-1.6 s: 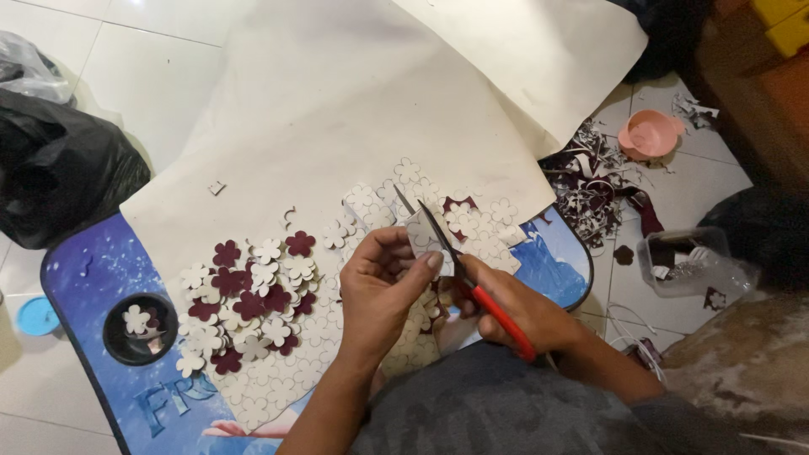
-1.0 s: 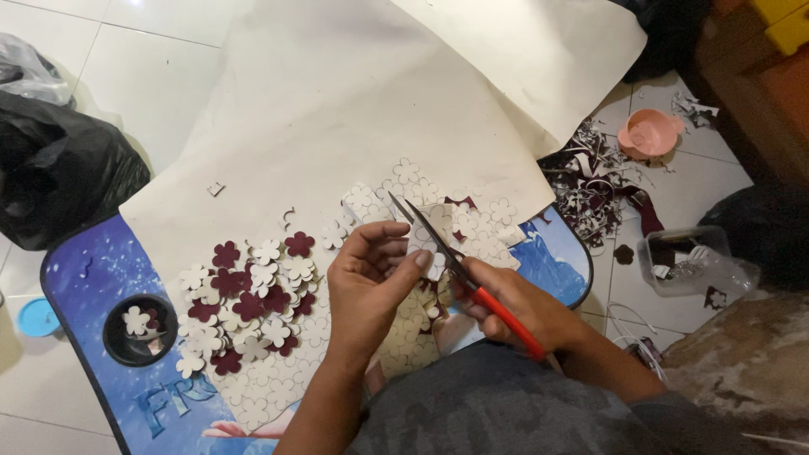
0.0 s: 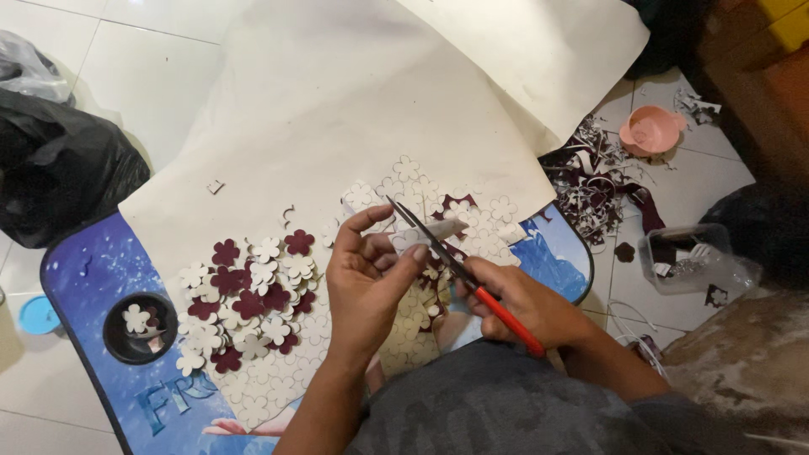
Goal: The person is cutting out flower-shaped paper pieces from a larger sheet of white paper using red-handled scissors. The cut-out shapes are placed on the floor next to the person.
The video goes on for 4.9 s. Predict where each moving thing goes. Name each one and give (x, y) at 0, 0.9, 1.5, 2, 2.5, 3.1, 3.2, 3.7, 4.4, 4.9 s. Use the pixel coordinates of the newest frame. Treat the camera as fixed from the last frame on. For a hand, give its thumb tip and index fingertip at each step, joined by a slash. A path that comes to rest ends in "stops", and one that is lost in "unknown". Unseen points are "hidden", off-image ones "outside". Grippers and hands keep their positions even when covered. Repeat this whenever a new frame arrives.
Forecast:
left hand: (418, 252)/(392, 211) (411, 251)/(377, 206) (399, 245)/(369, 206) (424, 254)/(400, 215) (430, 250)/(421, 235) (431, 250)/(423, 238) (431, 250)/(422, 240) (424, 249)/(415, 235) (427, 253)/(417, 236) (415, 250)/(401, 227)
right hand: (491, 327)/(464, 299) (492, 326)/(466, 303) (477, 332)/(469, 303) (484, 313)/(436, 284) (484, 313)/(425, 267) (472, 314)/(420, 259) (472, 314)/(423, 258) (471, 318)/(438, 266) (481, 313)/(443, 285) (484, 314)/(451, 291)

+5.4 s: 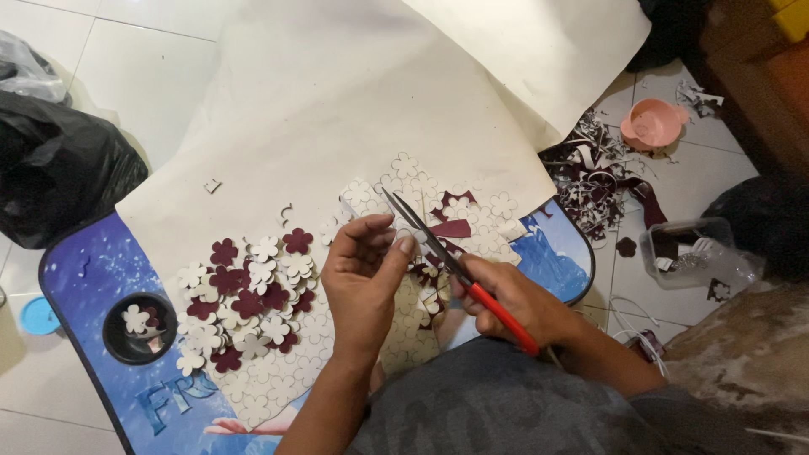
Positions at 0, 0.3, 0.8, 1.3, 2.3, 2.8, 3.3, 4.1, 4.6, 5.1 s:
small white paper flower piece: (410, 240) (399, 237) (403, 238) (405, 238) (408, 234) (412, 237) (410, 235) (429, 241) (431, 236) (434, 247)
left hand: (406, 243)/(391, 222) (398, 238)/(384, 216) (407, 243)/(392, 220) (407, 242)/(391, 218) (409, 244)/(380, 206) (414, 246)/(384, 205) (407, 243)/(378, 201) (428, 249)/(408, 215) (433, 248)/(419, 228) (430, 252)/(426, 233)
right hand: (484, 319)/(463, 300) (485, 326)/(460, 299) (475, 322)/(451, 290) (487, 320)/(456, 295) (475, 321)/(454, 289) (485, 322)/(455, 288) (489, 325)/(469, 298) (490, 312)/(442, 276) (478, 310)/(435, 267) (487, 313)/(441, 264)

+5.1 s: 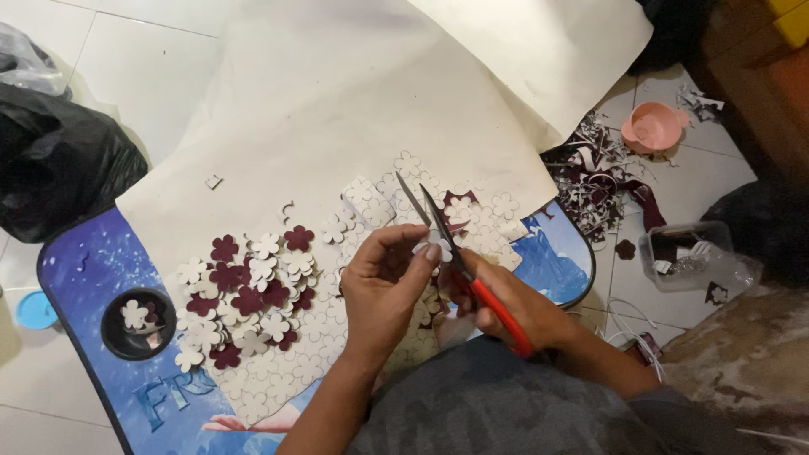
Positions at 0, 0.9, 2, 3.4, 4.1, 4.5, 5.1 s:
small white paper flower piece: (434, 246) (423, 246) (414, 245) (412, 240) (407, 237) (416, 240) (429, 241)
left hand: (430, 252)/(426, 233) (412, 245)/(403, 219) (419, 249)/(389, 206) (416, 247)/(375, 194) (404, 241)/(366, 189) (418, 249)/(391, 202) (426, 251)/(409, 215)
right hand: (486, 313)/(440, 264) (492, 310)/(457, 296) (485, 322)/(449, 280) (488, 324)/(460, 291) (489, 328)/(471, 298) (486, 318)/(451, 289) (490, 315)/(438, 274)

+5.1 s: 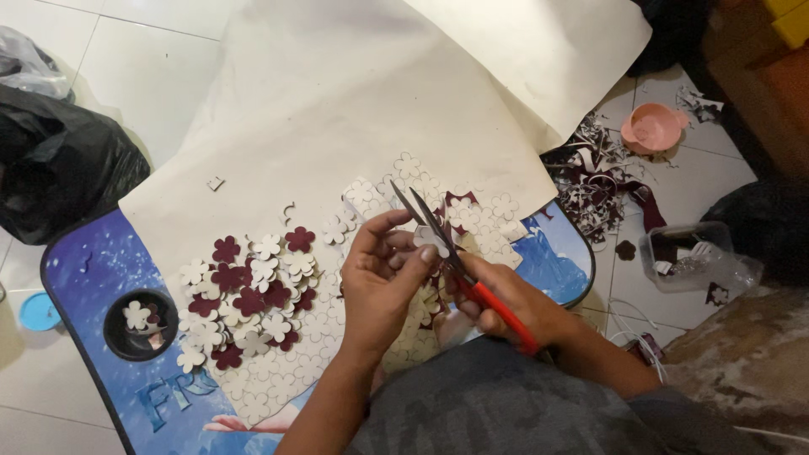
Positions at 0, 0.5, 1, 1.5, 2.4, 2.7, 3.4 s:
small white paper flower piece: (430, 241) (432, 241) (429, 241) (436, 252) (424, 253) (426, 254) (412, 247)
left hand: (427, 252)/(409, 216) (433, 254)/(417, 221) (430, 252)/(416, 225) (433, 255)/(424, 233) (412, 247)/(397, 220) (420, 253)/(401, 222) (404, 247)/(381, 211)
right hand: (490, 315)/(438, 275) (486, 319)/(431, 260) (477, 318)/(443, 273) (487, 321)/(444, 270) (483, 321)/(457, 296) (483, 323)/(453, 290) (489, 329)/(462, 301)

